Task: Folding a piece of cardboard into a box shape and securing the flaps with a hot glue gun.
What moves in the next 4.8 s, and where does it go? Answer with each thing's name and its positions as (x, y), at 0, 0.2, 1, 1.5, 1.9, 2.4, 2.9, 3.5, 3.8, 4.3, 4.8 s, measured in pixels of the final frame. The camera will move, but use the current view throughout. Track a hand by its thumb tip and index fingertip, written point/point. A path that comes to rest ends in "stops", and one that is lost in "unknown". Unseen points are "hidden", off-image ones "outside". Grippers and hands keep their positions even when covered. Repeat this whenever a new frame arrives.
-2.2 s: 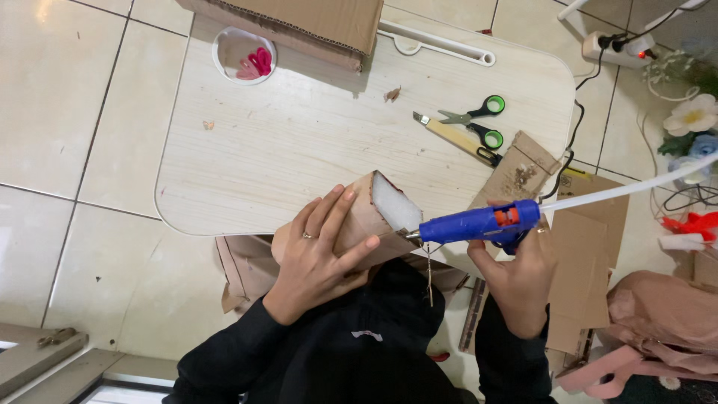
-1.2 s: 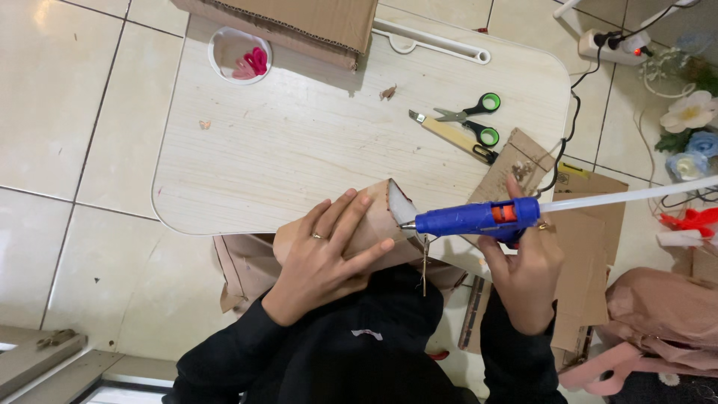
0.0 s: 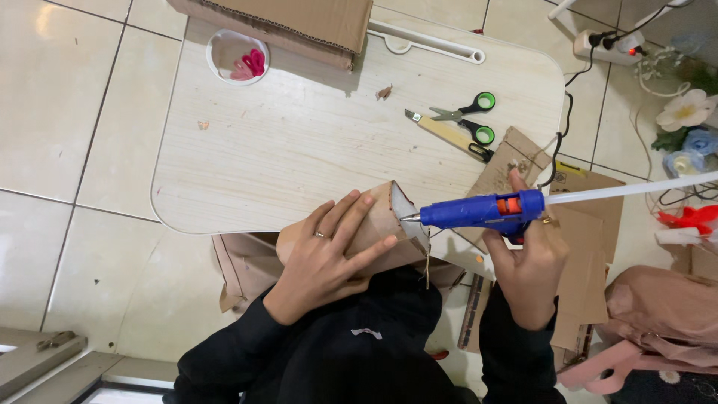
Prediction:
cardboard box wrapped around white foam: (365, 228) (359, 225) (357, 216) (387, 207) (385, 214) (387, 220) (389, 214) (392, 197) stops
left hand: (377, 271)/(403, 246) (375, 272)/(395, 233) (362, 274)/(356, 193) (344, 274)/(317, 172) (334, 247)/(363, 173) (365, 270)/(357, 175) (381, 250)/(351, 183) (368, 237)/(349, 162) (366, 228)/(348, 157) (370, 231)/(348, 162) (371, 228)/(352, 167)
right hand: (487, 230)/(506, 216) (472, 226)/(506, 225) (510, 260)/(534, 248) (396, 253)/(422, 212) (379, 263)/(401, 182) (389, 251)/(438, 182) (364, 246)/(438, 166) (395, 236)/(458, 161) (396, 235)/(451, 163) (401, 239)/(452, 153) (405, 238)/(450, 156)

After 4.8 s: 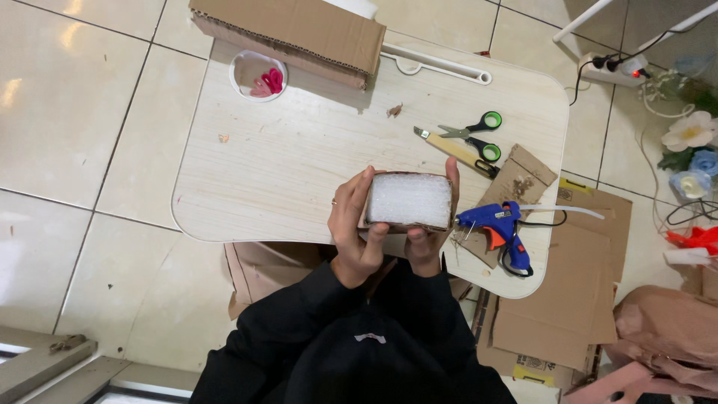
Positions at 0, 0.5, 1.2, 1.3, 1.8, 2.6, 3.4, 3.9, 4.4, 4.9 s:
left hand: (385, 234)/(368, 176) (390, 241)/(366, 179) (385, 242)/(364, 179) (386, 243)/(363, 178) (386, 244)/(365, 178) (387, 243)/(365, 176) (395, 247)/(367, 178) (419, 251)/(371, 178) (417, 242)/(373, 181) (412, 245)/(369, 179)
right hand: (417, 244)/(460, 168) (419, 249)/(449, 171) (441, 238)/(433, 172) (449, 238)/(431, 173) (408, 248)/(467, 176) (472, 227)/(453, 158) (467, 210)/(433, 180) (469, 212)/(434, 186) stops

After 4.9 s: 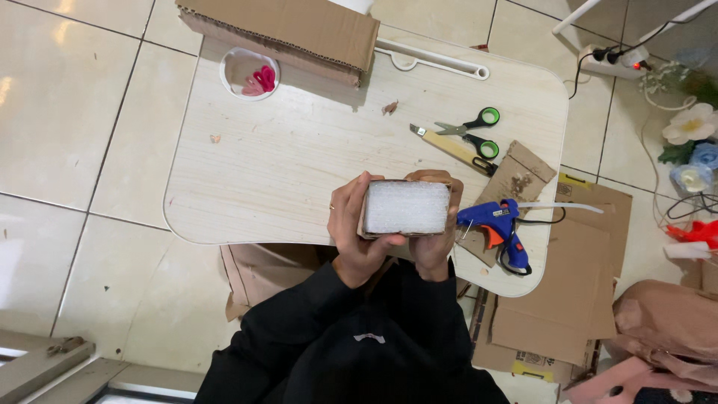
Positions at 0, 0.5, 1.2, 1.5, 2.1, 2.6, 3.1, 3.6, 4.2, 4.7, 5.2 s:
cardboard box wrapped around white foam: (405, 209) (408, 209) (407, 208) (406, 208) (400, 206) (402, 203) (402, 203) (389, 218) (388, 251) stops
left hand: (406, 249)/(362, 181) (401, 248)/(363, 181) (393, 251)/(351, 173) (406, 255)/(357, 181) (402, 245)/(347, 185) (398, 239)/(342, 187) (403, 250)/(355, 186) (380, 268)/(351, 178) (381, 286)/(362, 220) (380, 274)/(342, 206) (383, 308)/(360, 201)
right hand: (464, 212)/(428, 189) (465, 214)/(428, 190) (465, 216)/(428, 189) (467, 215)/(429, 188) (462, 216)/(432, 186) (465, 211)/(434, 184) (465, 215)/(436, 178) (450, 229)/(432, 201) (447, 276)/(426, 235) (445, 270)/(425, 237) (448, 269)/(426, 238)

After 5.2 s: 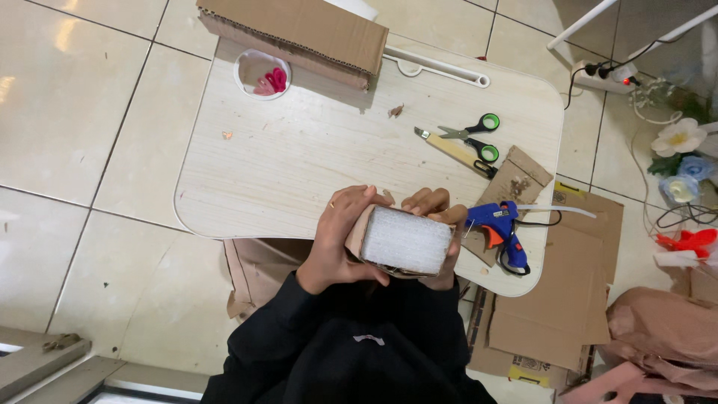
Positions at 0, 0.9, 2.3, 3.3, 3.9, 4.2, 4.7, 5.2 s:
cardboard box wrapped around white foam: (402, 240) (382, 229) (387, 218) (390, 218) (396, 218) stops
blue hot glue gun: (495, 221) (495, 221) (532, 220) (533, 215) (536, 214) (534, 215) (530, 216) (533, 221)
left hand: (394, 295)/(374, 191) (378, 271)/(355, 198) (412, 253)/(394, 191) (426, 260)/(418, 193) (432, 255)/(425, 197) stops
right hand: (456, 259)/(435, 230) (548, 276)/(562, 276) (499, 245)/(561, 264) (522, 243)/(570, 234) (529, 239)/(573, 234) (514, 241)/(575, 234) (528, 239)/(570, 233) (534, 248)/(576, 238)

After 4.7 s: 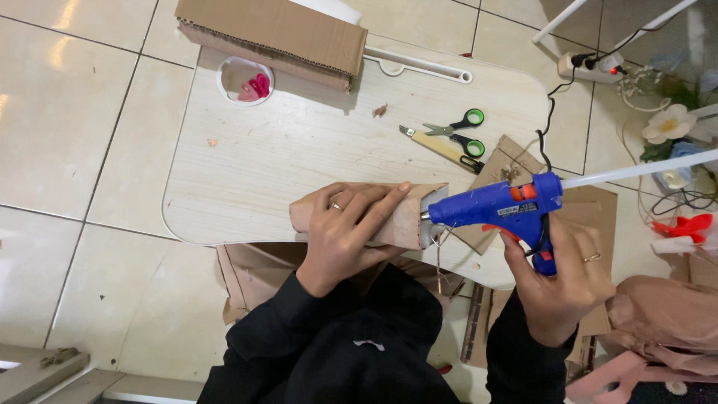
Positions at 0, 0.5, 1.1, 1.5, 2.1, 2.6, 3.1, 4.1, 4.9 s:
cardboard box wrapped around white foam: (377, 215) (377, 218) (391, 225) (409, 238) (398, 235) (375, 174) (378, 166) (378, 166) (371, 175)
blue hot glue gun: (507, 206) (509, 212) (551, 217) (558, 216) (548, 217) (518, 216) (473, 228) (470, 248) (489, 178)
left hand: (414, 250)/(404, 192) (415, 249)/(405, 197) (420, 258)/(404, 199) (409, 281)/(393, 205) (394, 276)/(376, 197) (373, 214)/(330, 152) (461, 267)/(468, 216) (532, 231)/(527, 219) (365, 229)/(341, 150)
right hand: (508, 230)/(548, 222) (513, 239)/(553, 226) (532, 246)/(607, 220) (538, 252)/(570, 250) (524, 249)/(564, 230) (490, 244)/(537, 224) (462, 251)/(506, 231) (457, 253)/(499, 229) (460, 202)/(533, 180)

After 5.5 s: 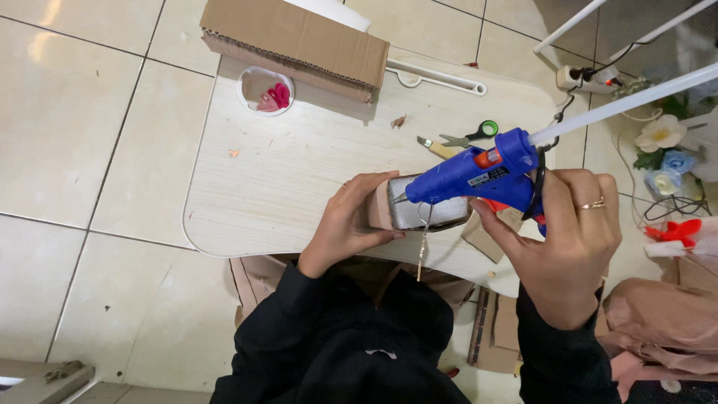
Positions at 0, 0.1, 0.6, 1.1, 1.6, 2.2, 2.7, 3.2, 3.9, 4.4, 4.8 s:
cardboard box wrapped around white foam: (413, 206) (412, 207) (416, 208) (421, 207) (423, 207) (425, 210) (425, 210) (420, 208) (433, 204) (445, 211) (441, 203)
blue hot glue gun: (480, 175) (479, 175) (472, 174) (475, 177) (471, 177) (477, 187) (490, 195) (473, 202) (480, 229) (498, 247) (535, 249)
left hand: (405, 242)/(396, 183) (405, 242)/(396, 183) (407, 242)/(398, 183) (409, 242)/(399, 182) (411, 240)/(400, 184) (412, 243)/(405, 185) (413, 244)/(405, 184) (412, 244)/(405, 184) (417, 245)/(409, 183) (421, 246)/(419, 187) (419, 243)/(412, 185)
right hand: (472, 202)/(540, 191) (473, 201)/(540, 197) (482, 202)/(529, 189) (489, 202)/(525, 193) (490, 197)/(519, 185) (503, 198)/(530, 186) (494, 214)/(547, 207) (495, 226)/(527, 202) (512, 237)/(535, 233) (527, 265)/(562, 262) (544, 266)/(608, 267)

